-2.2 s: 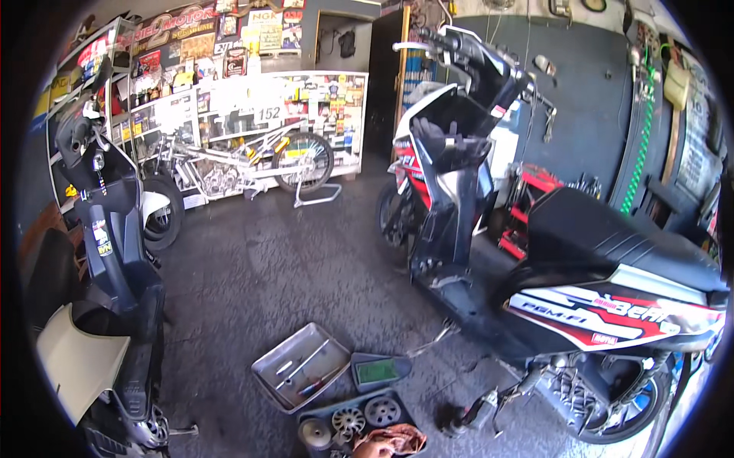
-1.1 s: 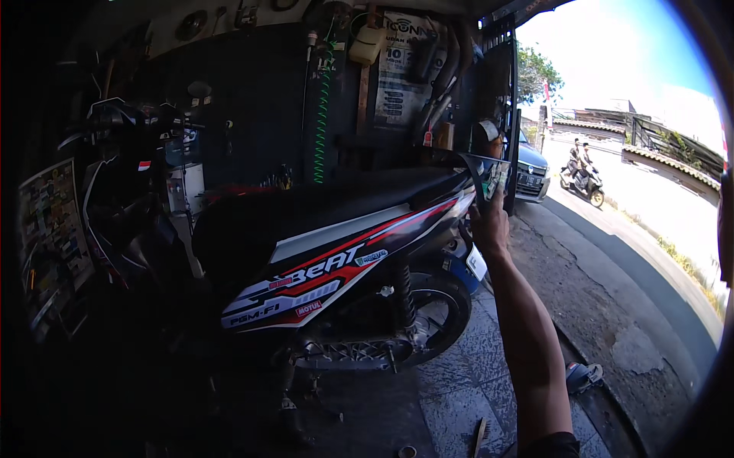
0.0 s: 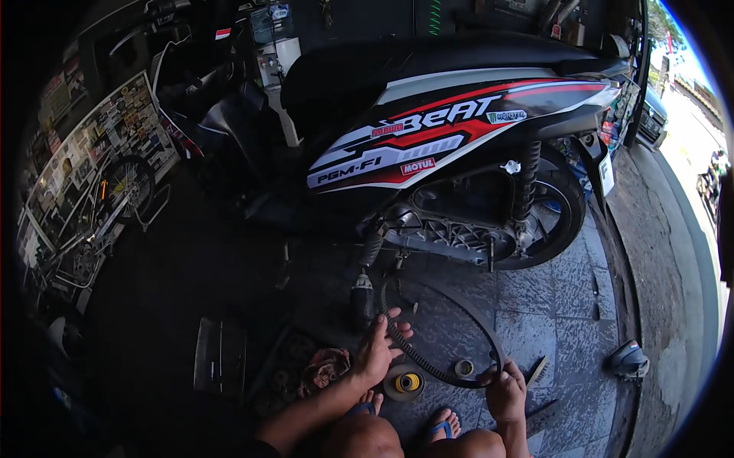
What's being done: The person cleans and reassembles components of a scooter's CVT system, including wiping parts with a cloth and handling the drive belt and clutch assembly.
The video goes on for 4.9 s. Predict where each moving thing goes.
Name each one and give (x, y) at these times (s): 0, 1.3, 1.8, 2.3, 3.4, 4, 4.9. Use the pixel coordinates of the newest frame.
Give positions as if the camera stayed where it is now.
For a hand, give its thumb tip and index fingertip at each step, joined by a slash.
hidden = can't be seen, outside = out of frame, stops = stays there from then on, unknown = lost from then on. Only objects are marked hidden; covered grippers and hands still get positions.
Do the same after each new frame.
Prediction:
black toothed drive belt: (442, 333) (381, 322) (427, 327) (434, 267) (438, 254) stops
left hand: (379, 315)/(397, 312) (330, 286)/(394, 292) (411, 312)/(420, 314) (416, 249)/(422, 261) (411, 342)/(412, 343) (286, 408)/(284, 405) (329, 384)/(328, 364)
right hand: (504, 372)/(495, 354) (444, 369)/(425, 367) (447, 375)/(453, 366) (517, 368)/(511, 366) (502, 398)/(501, 393) (496, 391)/(498, 392) (486, 394)/(493, 393)

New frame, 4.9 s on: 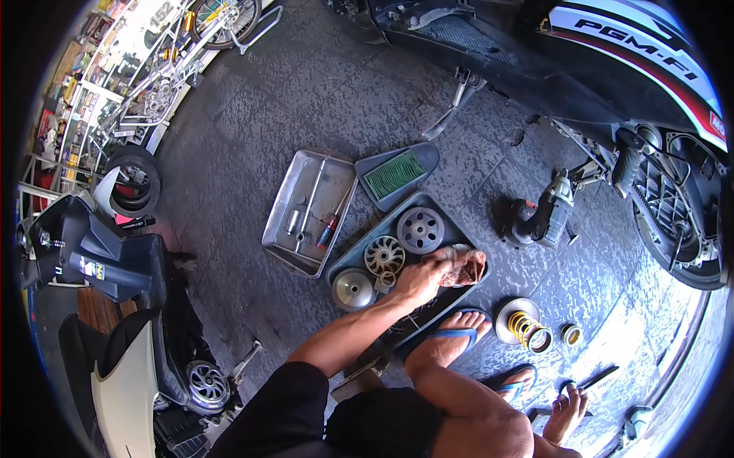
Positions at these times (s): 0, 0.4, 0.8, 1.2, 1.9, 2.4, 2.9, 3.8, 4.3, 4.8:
dirty orange rag: (461, 267) (469, 224) (563, 280) (593, 308) (581, 312) (585, 316) (582, 317) (575, 321) (590, 317) (651, 280)
smooth silver variator pulley: (352, 290) (352, 290) (352, 290) (352, 290) (352, 290) (352, 290) (352, 285) (372, 297) (596, 289) (622, 331)
left hand: (437, 282)/(449, 258) (443, 237)/(449, 224) (546, 276)/(575, 228) (391, 329)/(394, 324) (391, 327)/(394, 318) (383, 316)/(382, 310) (371, 299)/(364, 288) (344, 274)/(355, 285) (576, 252)/(587, 278) (616, 299)/(607, 322)
right hand: (575, 388)/(580, 390) (587, 380)/(590, 376) (544, 294)/(598, 224) (603, 304)/(637, 258) (598, 308)/(630, 257) (602, 310)/(635, 262) (600, 311)/(632, 263) (571, 332)/(600, 271) (593, 317)/(627, 277) (653, 277)/(662, 271)

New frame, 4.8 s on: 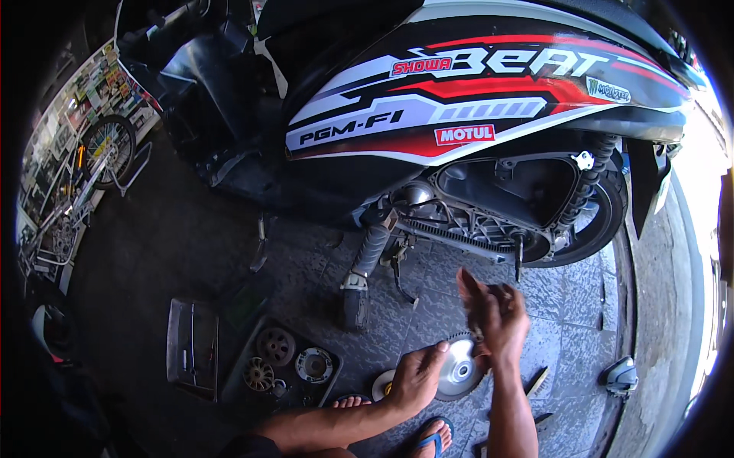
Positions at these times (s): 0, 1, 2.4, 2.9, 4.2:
dirty orange rag: (482, 307) (456, 370) (446, 374) (445, 375) (452, 376)
smooth silver variator pulley: (459, 368) (407, 225) (407, 221) (410, 219) hidden
left hand: (442, 343)/(450, 364) (401, 211)/(400, 216) (420, 226)/(405, 213) (419, 229)/(399, 206) (431, 234)/(409, 215)
right hand: (493, 299)/(506, 286) (455, 359)/(462, 346) (445, 365)/(452, 353) (444, 367)/(450, 354) (456, 364)/(456, 351)

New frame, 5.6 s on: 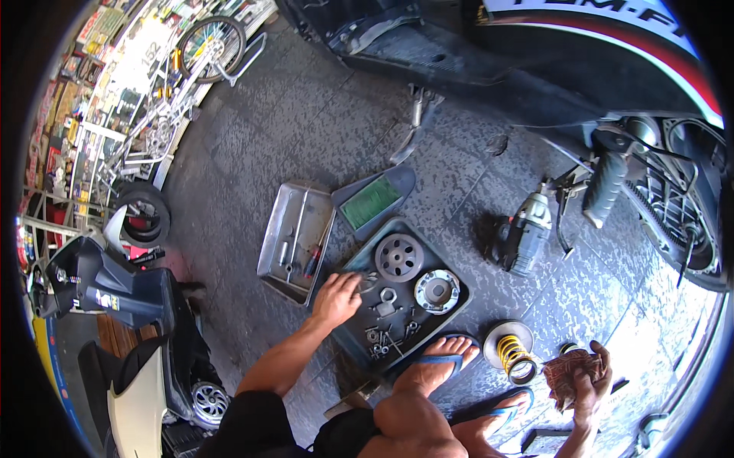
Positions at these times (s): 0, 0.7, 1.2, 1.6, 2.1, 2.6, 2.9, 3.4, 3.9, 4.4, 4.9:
dirty orange rag: (570, 376) (601, 291) (611, 234) (607, 228) (597, 223) (589, 221) (588, 222) (594, 225) (595, 218) (593, 223) (582, 244)
finned metal drive face: (360, 281) (618, 200) (605, 179) (600, 169) (608, 165) (606, 165) (611, 164) (617, 164) (618, 161) stops
left hand: (357, 293)/(359, 276) (581, 189)/(576, 185) (577, 154)/(575, 151) (582, 146)/(576, 144) (593, 135)/(589, 136) (604, 139)/(596, 139) (614, 141)/(605, 142) (614, 141)/(604, 143) (614, 144)/(604, 145) (617, 156)/(605, 147) (623, 158)/(619, 149)
right hand: (580, 372)/(593, 344) (616, 278)/(615, 260) (623, 198)/(619, 196) (622, 192)/(616, 195) (630, 175)/(613, 182) (620, 177)/(604, 178) (617, 176)/(603, 179) (632, 175)/(608, 185) (630, 170)/(606, 181) (627, 174)/(604, 178) (624, 173)/(599, 174)

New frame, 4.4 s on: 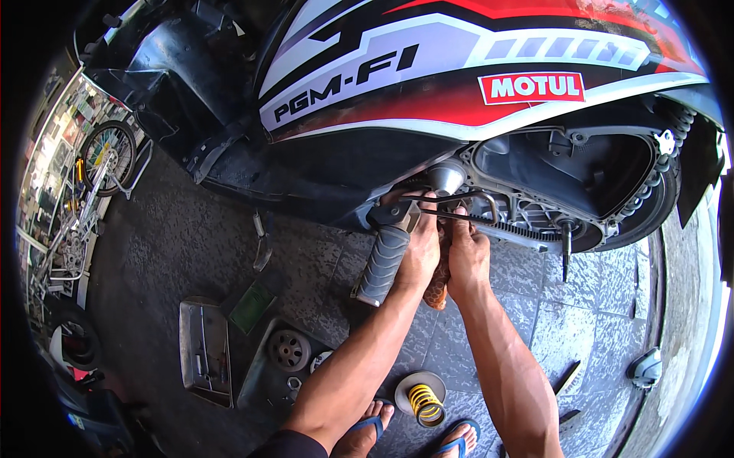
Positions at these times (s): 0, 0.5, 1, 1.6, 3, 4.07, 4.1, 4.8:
dirty orange rag: (439, 269) (434, 292) (436, 263) (441, 262) (549, 389) (534, 402) (535, 403) (516, 412)
metal ring washer: (294, 382) (294, 382) (294, 382) (294, 382) (294, 382) hidden hidden (430, 233)
left hand: (438, 202)/(424, 199) (441, 202)/(437, 195) (407, 198)/(412, 194) (403, 200)/(405, 195) (308, 423)/(307, 421) (302, 426)/(302, 414) (302, 426)/(302, 414) (428, 235)/(435, 243)
right hand: (460, 210)/(441, 223) (458, 210)/(434, 221) (455, 211)/(451, 217) (461, 211)/(457, 219) (552, 356)/(536, 360) (561, 381)/(550, 378) (561, 382)/(550, 378) (552, 390)/(534, 386)

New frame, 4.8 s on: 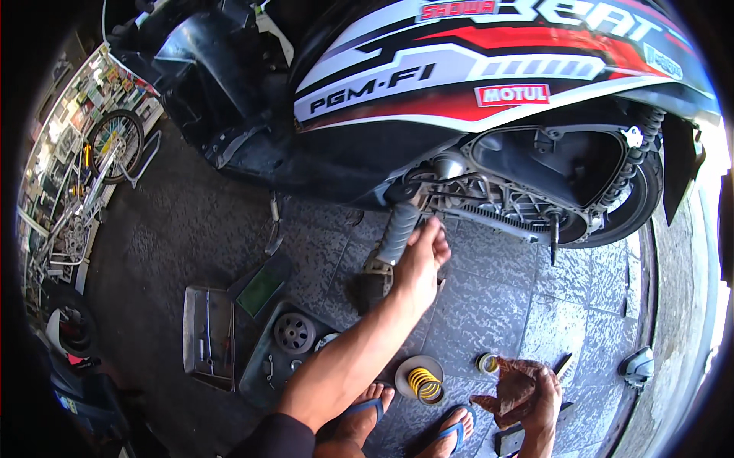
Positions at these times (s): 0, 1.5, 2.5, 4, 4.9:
dirty orange rag: (513, 390) (513, 393) (536, 393) (535, 395) (515, 400)
metal ring washer: (434, 222) (426, 190) hidden hidden hidden
left hand: (433, 220)/(439, 229) (428, 183)/(436, 199) (319, 343)/(324, 341) (306, 415)/(303, 411) (315, 407)/(308, 404)
right hand: (545, 368)/(529, 366) (543, 370)/(526, 368) (569, 371)/(550, 364) (568, 371)/(554, 364) (546, 379)/(547, 373)

